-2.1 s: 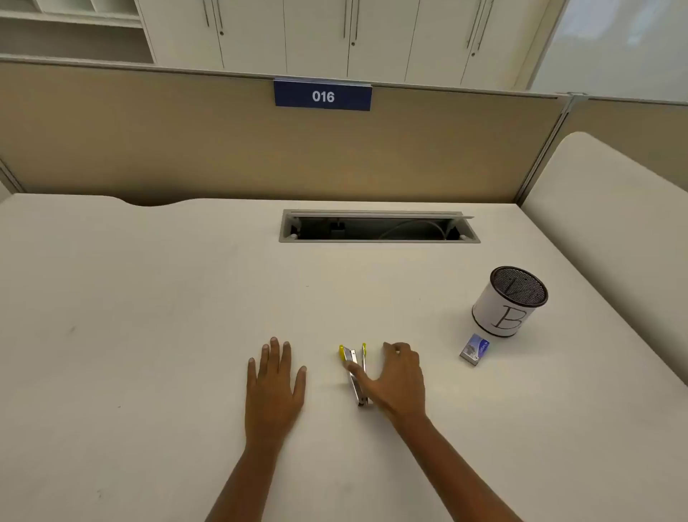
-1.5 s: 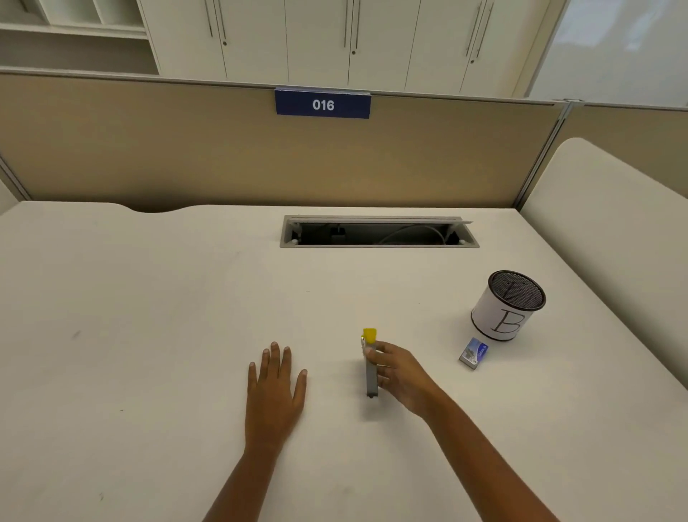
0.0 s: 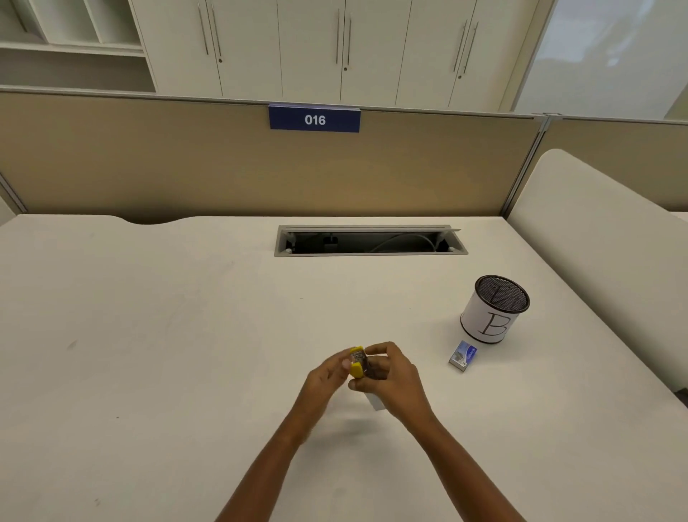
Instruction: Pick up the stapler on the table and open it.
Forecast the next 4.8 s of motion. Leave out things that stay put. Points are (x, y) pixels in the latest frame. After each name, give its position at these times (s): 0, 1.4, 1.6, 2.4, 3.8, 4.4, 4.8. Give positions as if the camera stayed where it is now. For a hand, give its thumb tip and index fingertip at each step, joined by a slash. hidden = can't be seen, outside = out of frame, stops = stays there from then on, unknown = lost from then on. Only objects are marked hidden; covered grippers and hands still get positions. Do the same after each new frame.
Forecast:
silver stapler with yellow tips: (364, 377) (348, 367) (358, 372) (379, 400) (391, 350) (389, 342) (374, 355)
left hand: (350, 364)/(360, 350) (342, 352)/(346, 345) (365, 365)/(357, 352) (353, 376)/(374, 369) (316, 376)/(315, 363) (319, 372)/(317, 360) (360, 351)/(372, 350)
right hand: (349, 385)/(364, 354) (372, 377)/(372, 368) (357, 379)/(360, 355) (357, 377)/(377, 361) (381, 351)/(387, 339) (395, 354)/(387, 332) (362, 360)/(368, 341)

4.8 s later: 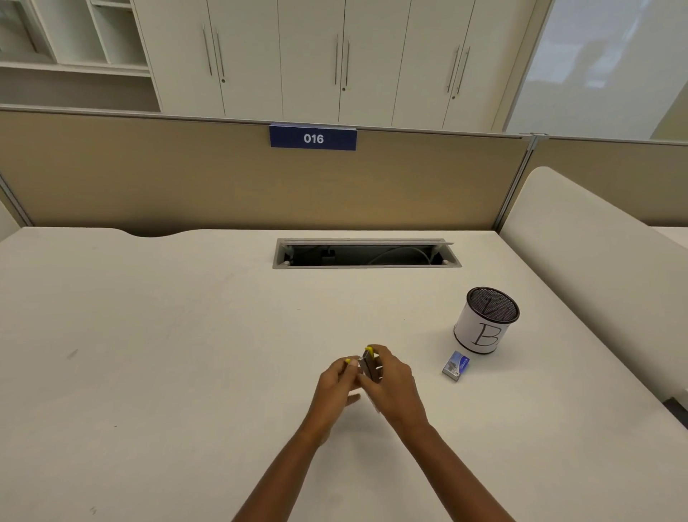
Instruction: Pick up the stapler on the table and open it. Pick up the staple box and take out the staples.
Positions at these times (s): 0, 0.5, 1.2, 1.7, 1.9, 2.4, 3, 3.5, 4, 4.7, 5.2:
silver stapler with yellow tips: (369, 364) (355, 392) (363, 390) (373, 389) (338, 369) (340, 384) (346, 401) (347, 405) (346, 404) (340, 396) (340, 405)
left hand: (355, 360)/(367, 359) (342, 359)/(354, 376) (344, 356)/(361, 375) (350, 362)/(370, 372) (319, 349)/(336, 351) (322, 329)/(335, 336) (342, 339)/(348, 356) (342, 349)/(346, 359) (340, 346)/(347, 361) (329, 336)/(344, 347) (344, 336)/(352, 359)
right hand: (356, 368)/(363, 350) (351, 373)/(352, 367) (360, 362)/(363, 357) (369, 357)/(370, 352) (345, 370)/(354, 367) (355, 420)/(348, 412) (349, 347)/(339, 328) (348, 364)/(342, 355) (346, 360)/(341, 346) (341, 382)/(335, 369) (355, 366)/(347, 356)

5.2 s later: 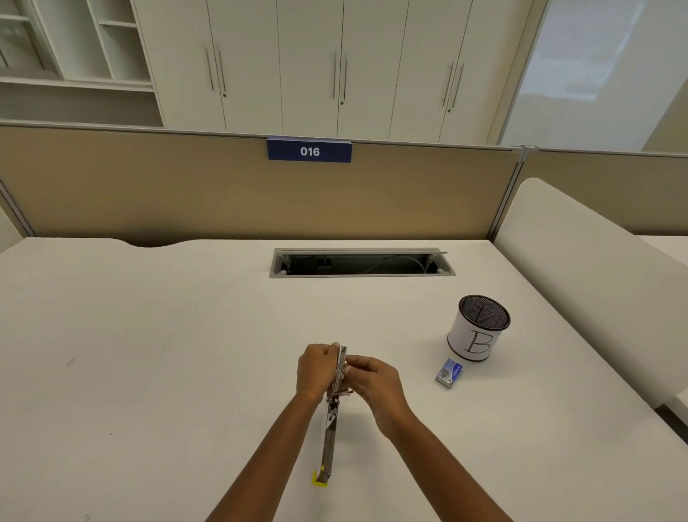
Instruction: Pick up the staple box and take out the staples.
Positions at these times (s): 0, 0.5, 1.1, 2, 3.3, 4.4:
silver stapler with yellow tips: (332, 411) (326, 418) (344, 414) (348, 396) (367, 378) (365, 396)
left hand: (337, 343)/(345, 365) (342, 346)/(343, 368) (339, 345)/(337, 370) (325, 339)/(340, 342) (305, 364)/(317, 367) (342, 353)/(341, 343)
right hand: (348, 372)/(340, 362) (350, 365)/(339, 360) (349, 371)/(341, 364) (336, 379)/(331, 389) (380, 393)/(378, 379) (355, 376)/(345, 382)

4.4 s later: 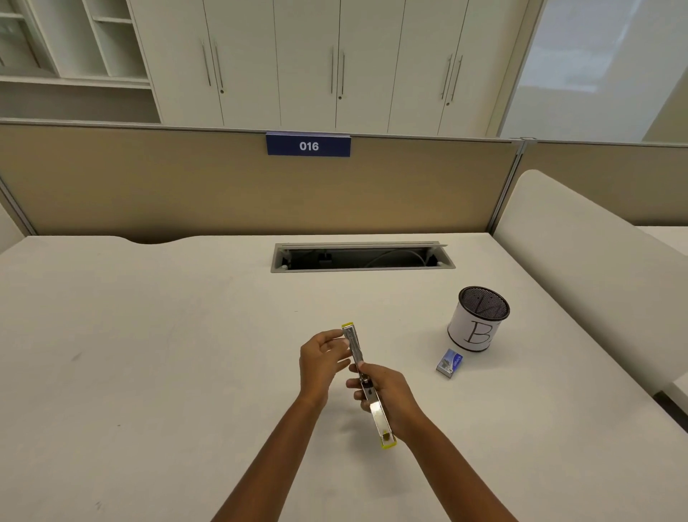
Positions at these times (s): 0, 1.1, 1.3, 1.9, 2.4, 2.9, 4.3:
silver stapler with yellow tips: (368, 385) (366, 391) (368, 392) (367, 381) (361, 377) (361, 376) (342, 346)
left hand: (344, 344)/(343, 335) (349, 345)/(351, 335) (351, 353)/(356, 344) (346, 336)/(341, 327) (340, 326)/(338, 321) (339, 326)/(350, 334) (341, 336)/(350, 346)
right hand: (357, 366)/(347, 373) (356, 364)/(347, 378) (360, 368)/(351, 379) (358, 356)/(348, 360) (353, 357)/(341, 359) (352, 355)/(342, 360) (355, 348)/(348, 349)

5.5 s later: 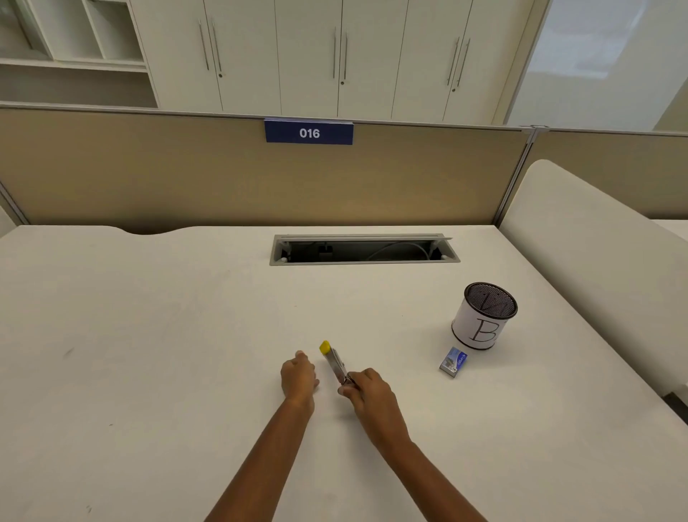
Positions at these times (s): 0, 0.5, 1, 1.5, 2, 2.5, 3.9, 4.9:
silver stapler with yellow tips: (338, 367) (364, 358) (376, 371) (374, 365) (339, 384) (323, 394) (347, 418) (347, 418)
left hand: (299, 354)/(314, 362) (309, 364)/(317, 354) (309, 366)/(321, 357) (335, 356)/(345, 355) (323, 351)/(332, 355) (318, 361)/(325, 371) (317, 358)/(317, 349) unknown
right hand: (344, 381)/(343, 382) (368, 370)/(363, 380) (388, 363)/(370, 369) (379, 363)/(363, 363) (337, 375)/(326, 397) (356, 362)/(342, 353) (421, 340)/(414, 341) (475, 312)/(466, 306)

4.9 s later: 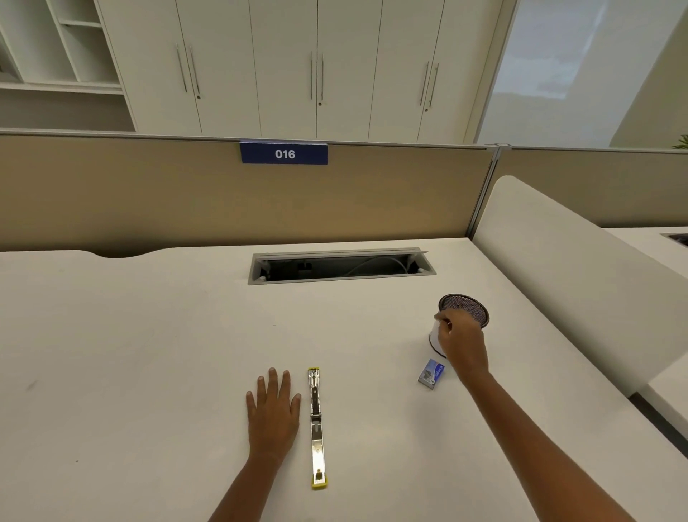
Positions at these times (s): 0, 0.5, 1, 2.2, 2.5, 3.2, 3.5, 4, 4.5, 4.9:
small blue staple box: (431, 373) (427, 373) (367, 377) (315, 373) (318, 374) (314, 373) stops
right hand: (449, 323)/(440, 318) (424, 379)/(425, 366) (357, 384)/(366, 358) (326, 382)/(322, 359) (329, 399)/(325, 383) (325, 402)/(323, 388) (329, 404)/(327, 401) (327, 382)/(321, 374) (339, 370)/(332, 368) (325, 404)/(316, 394)

